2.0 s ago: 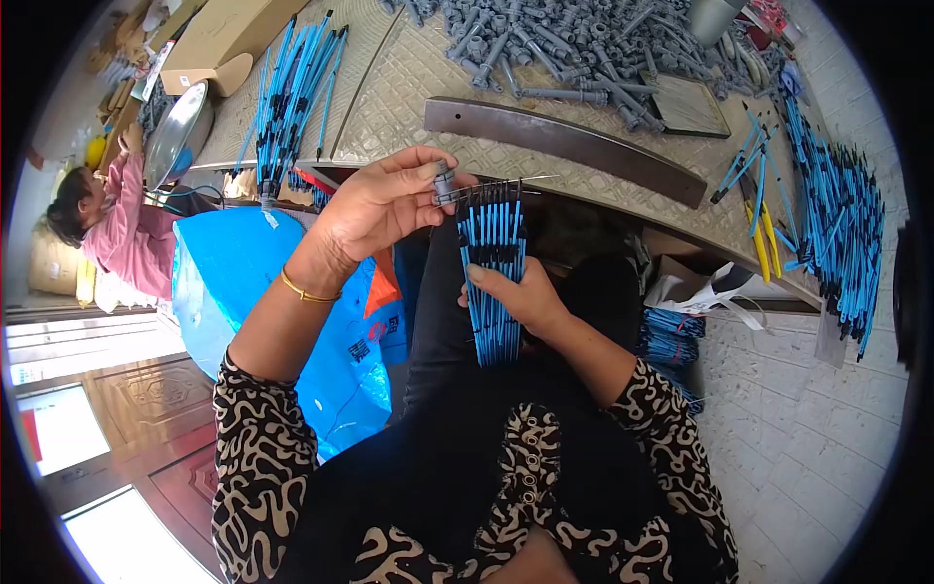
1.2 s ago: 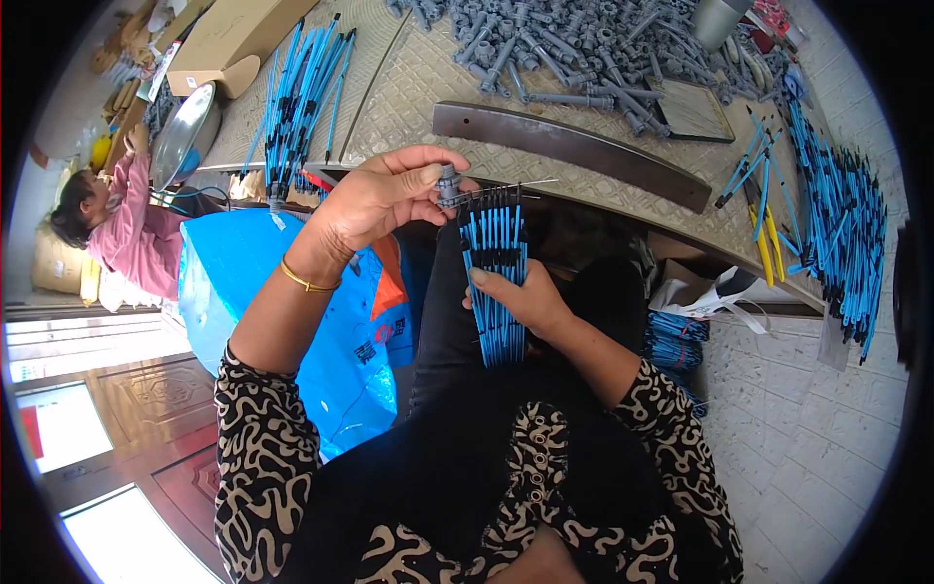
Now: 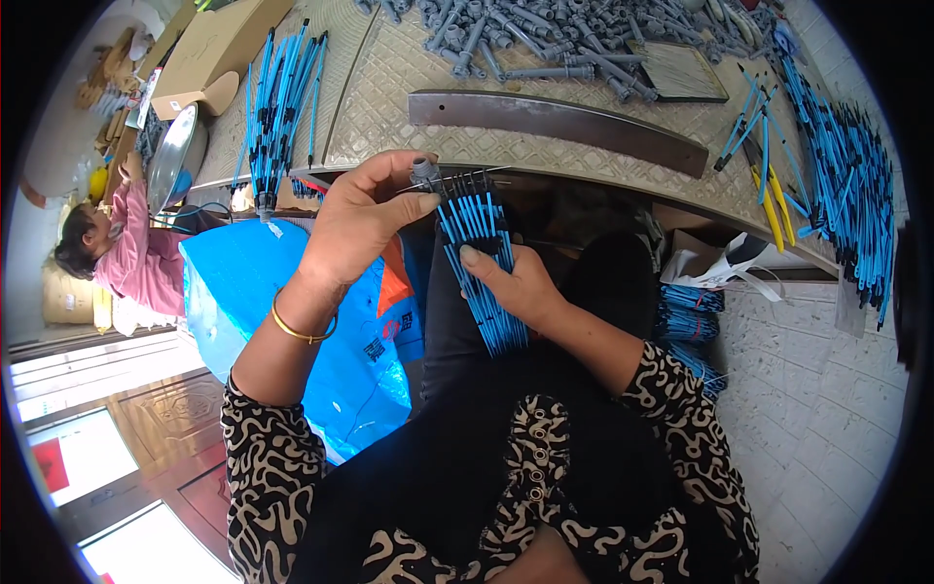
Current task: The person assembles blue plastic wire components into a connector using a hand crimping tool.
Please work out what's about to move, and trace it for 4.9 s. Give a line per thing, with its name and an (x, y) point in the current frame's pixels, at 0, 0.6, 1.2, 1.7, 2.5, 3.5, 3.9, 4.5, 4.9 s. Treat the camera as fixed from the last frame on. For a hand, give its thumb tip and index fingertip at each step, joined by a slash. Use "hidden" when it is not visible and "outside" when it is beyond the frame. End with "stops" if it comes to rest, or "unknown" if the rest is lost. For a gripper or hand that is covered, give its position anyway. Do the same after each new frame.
bundle of blue umbrella ribs: (482, 263) (484, 263) (485, 264) (481, 273) (491, 276) (498, 277) (500, 278) (528, 277) (520, 274)
gray plastic notched connector: (425, 174) (437, 174) (442, 178) (439, 191) (450, 186) (467, 191) (468, 181) (507, 185) (503, 183)
left hand: (431, 202)/(434, 162) (439, 213)/(442, 161) (452, 214)/(458, 165) (448, 227)/(461, 183) (445, 201)/(445, 161) (469, 221)/(480, 189) (486, 218)/(486, 191) (512, 222)/(527, 192) (522, 220)/(525, 191)
right hand: (465, 257)/(464, 272) (464, 251)/(459, 270) (459, 263)/(453, 272) (475, 267)/(465, 250) (485, 253)/(466, 243) (497, 251)/(469, 261) (495, 253)/(479, 248) (529, 242)/(503, 240) (523, 248)/(514, 251)

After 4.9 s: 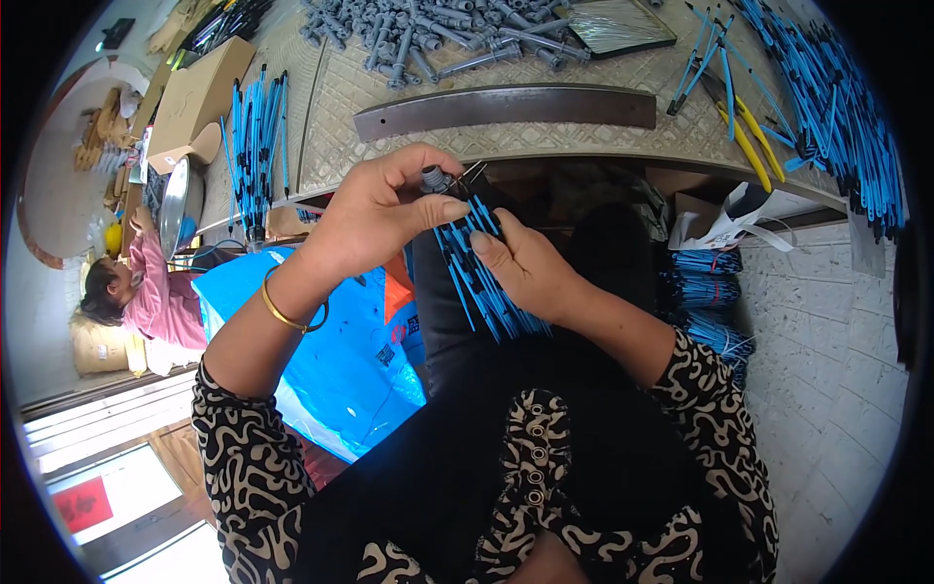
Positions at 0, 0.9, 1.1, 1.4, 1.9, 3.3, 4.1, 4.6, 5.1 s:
bundle of blue umbrella ribs: (476, 263) (485, 272) (491, 277) (484, 263) (477, 268) (528, 303) (524, 283) (523, 298) (533, 305)
gray plastic notched connector: (435, 180) (440, 190) (449, 193) (444, 175) (418, 177) (501, 265) (490, 235) (501, 251) (511, 259)
yellow-handled pliers: (741, 127) (741, 127) (741, 127) (741, 127) (741, 127) (741, 127) (741, 127) (674, 198) (608, 226)
left hand: (459, 211)/(460, 182) (461, 203)/(472, 195) (479, 211)/(478, 203) (469, 182)/(469, 184) (427, 173)/(458, 176) (543, 275)/(524, 267) (524, 235)/(511, 233) (530, 250)/(516, 248) (542, 270)/(528, 256)
right hand: (475, 237)/(477, 242) (471, 252)/(480, 255) (473, 262)/(486, 256) (488, 242)/(497, 230) (474, 232)/(489, 238) (535, 278)/(540, 264) (732, 69)/(745, 63) (681, 225)/(681, 210) (635, 231)/(619, 206)

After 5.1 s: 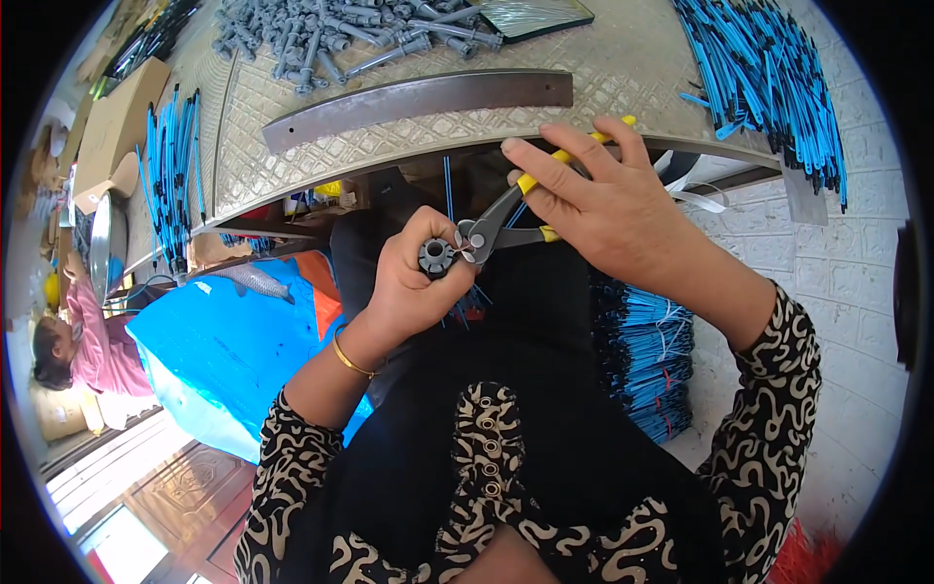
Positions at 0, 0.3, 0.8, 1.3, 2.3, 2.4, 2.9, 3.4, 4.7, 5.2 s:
bundle of blue umbrella ribs: (464, 299) (465, 304) (441, 305) (450, 303) (445, 304) (449, 303) (451, 304) (437, 274) (430, 287) (416, 296)
gray plastic notched connector: (435, 255) (440, 263) (413, 264) (428, 253) (424, 246) (427, 247) (430, 254) (388, 205) (388, 232) (379, 237)
yellow-handled pliers: (533, 209) (549, 232) (527, 282) (530, 307) (513, 297) (523, 283) (532, 278) (495, 214) (496, 251) (464, 276)
left hand: (468, 262)/(452, 250) (479, 279)/(454, 259) (467, 312)/(456, 248) (474, 301)/(472, 238) (469, 309)/(477, 243) (479, 299)/(480, 244) (481, 297)/(482, 255) (445, 225)/(427, 154) (437, 266)/(428, 242) (428, 282)/(418, 256)
right hand: (561, 211)/(542, 187) (581, 235)/(579, 204) (561, 321)/(524, 282) (562, 324)/(514, 315) (544, 310)/(536, 339) (557, 295)/(553, 326) (557, 296)/(560, 313) (529, 248)/(536, 219) (532, 295)/(504, 279) (480, 315)/(469, 305)

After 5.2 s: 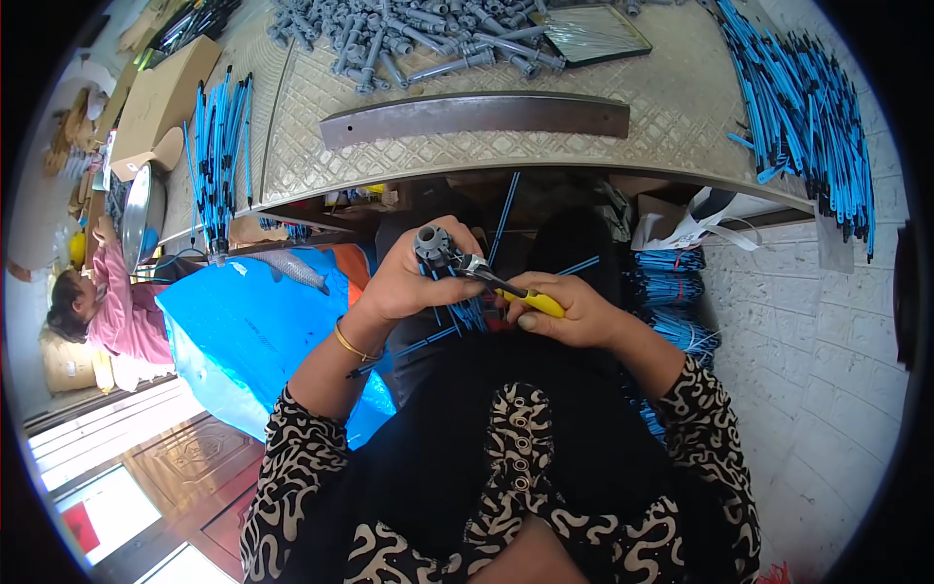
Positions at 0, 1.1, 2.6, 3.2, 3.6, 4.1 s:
bundle of blue umbrella ribs: (461, 304) (508, 301) (486, 295) (468, 290) (469, 302) (471, 310)
gray plastic notched connector: (432, 242) (490, 245) (482, 225) (463, 217) (464, 234) (462, 245)
yellow-handled pliers: (511, 291) (558, 322) (554, 307) (521, 296) (528, 319) (553, 296)
left hand: (474, 292)/(468, 266) (506, 294)/(522, 238) (505, 286)/(517, 239) (495, 269)/(499, 233) (480, 297)/(502, 244) (492, 312)/(511, 263)
right hand: (520, 328)/(509, 318) (590, 358)/(553, 360) (585, 345)/(540, 328) (523, 320)/(525, 324) (540, 334)/(542, 356) (579, 309)/(588, 334)

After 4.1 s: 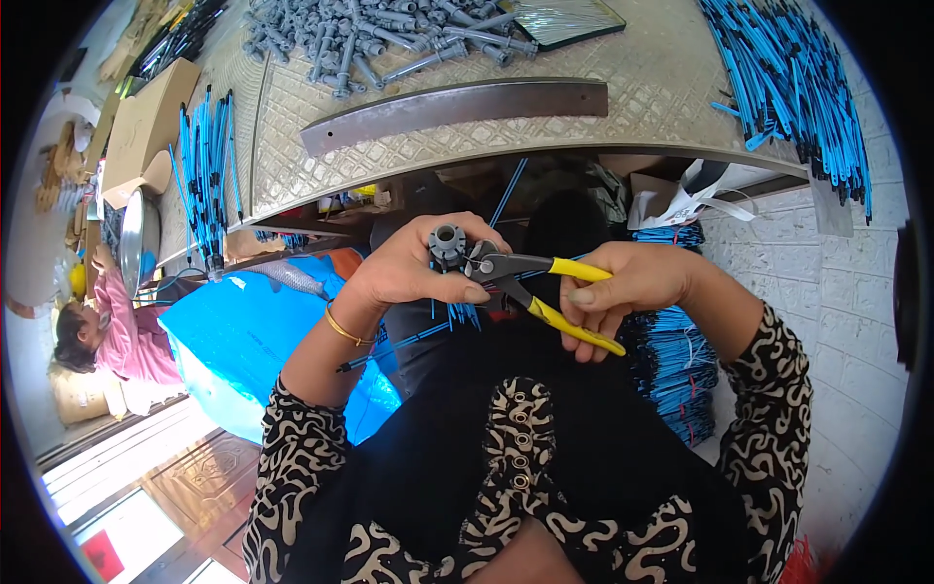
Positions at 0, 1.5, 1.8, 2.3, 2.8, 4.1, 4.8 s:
bundle of blue umbrella ribs: (461, 307) (470, 302) (471, 292) (445, 282) (461, 284) (356, 288) (466, 342)
gray plastic notched connector: (447, 242) (451, 241) (439, 225) (384, 209) (404, 211) hidden hidden
yellow-handled pliers: (543, 285) (552, 283) (546, 264) (517, 249) (516, 257) (681, 102) (681, 102)
left hand: (482, 307)/(499, 256) (492, 298)/(499, 256) (488, 273)/(489, 240) (438, 265)/(454, 201) (464, 261)/(465, 205) (198, 233)/(232, 189) (358, 285)/(387, 281)
right hand: (570, 296)/(583, 320) (565, 309)/(571, 309) (560, 295)/(568, 284) (529, 287)/(533, 274) (524, 295)/(538, 286) (538, 291)/(515, 242) (450, 413)/(407, 362)

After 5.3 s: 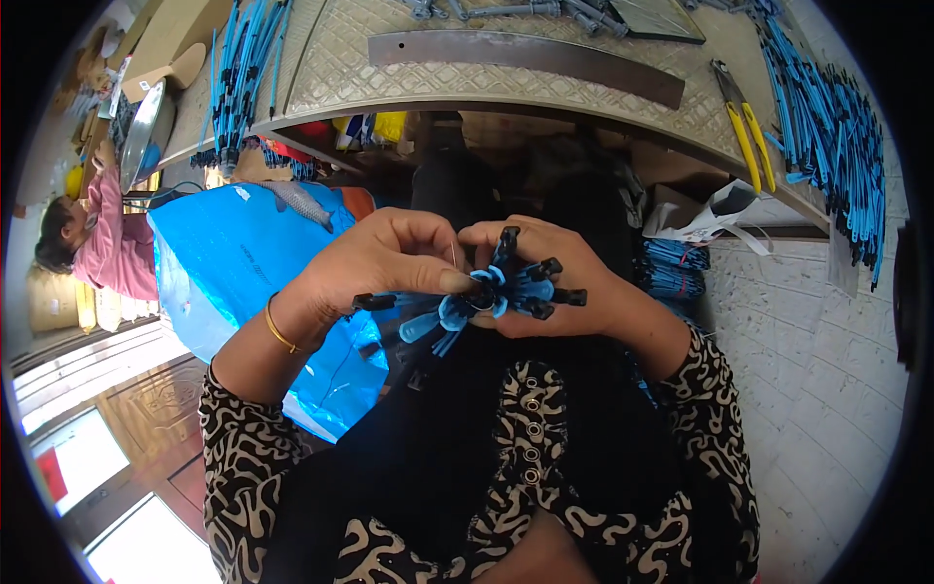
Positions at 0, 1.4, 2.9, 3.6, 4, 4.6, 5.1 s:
bundle of blue umbrella ribs: (479, 295) (487, 288) (510, 272) (509, 282) (492, 267) stops
gray plastic notched connector: hidden hidden hidden (445, 55) (484, 189) (494, 227) (492, 240)
left hand: (463, 281)/(461, 284) (489, 214)/(484, 237) outside (435, 61)/(442, 39) (477, 210)/(489, 188) (481, 241)/(491, 225) (477, 246)/(491, 230)
right hand: (490, 327)/(465, 241) (515, 334)/(508, 214) (519, 279)/(511, 271) (516, 289)/(484, 262) (501, 276)/(493, 264) (494, 272)/(485, 248) (494, 278)/(491, 255)

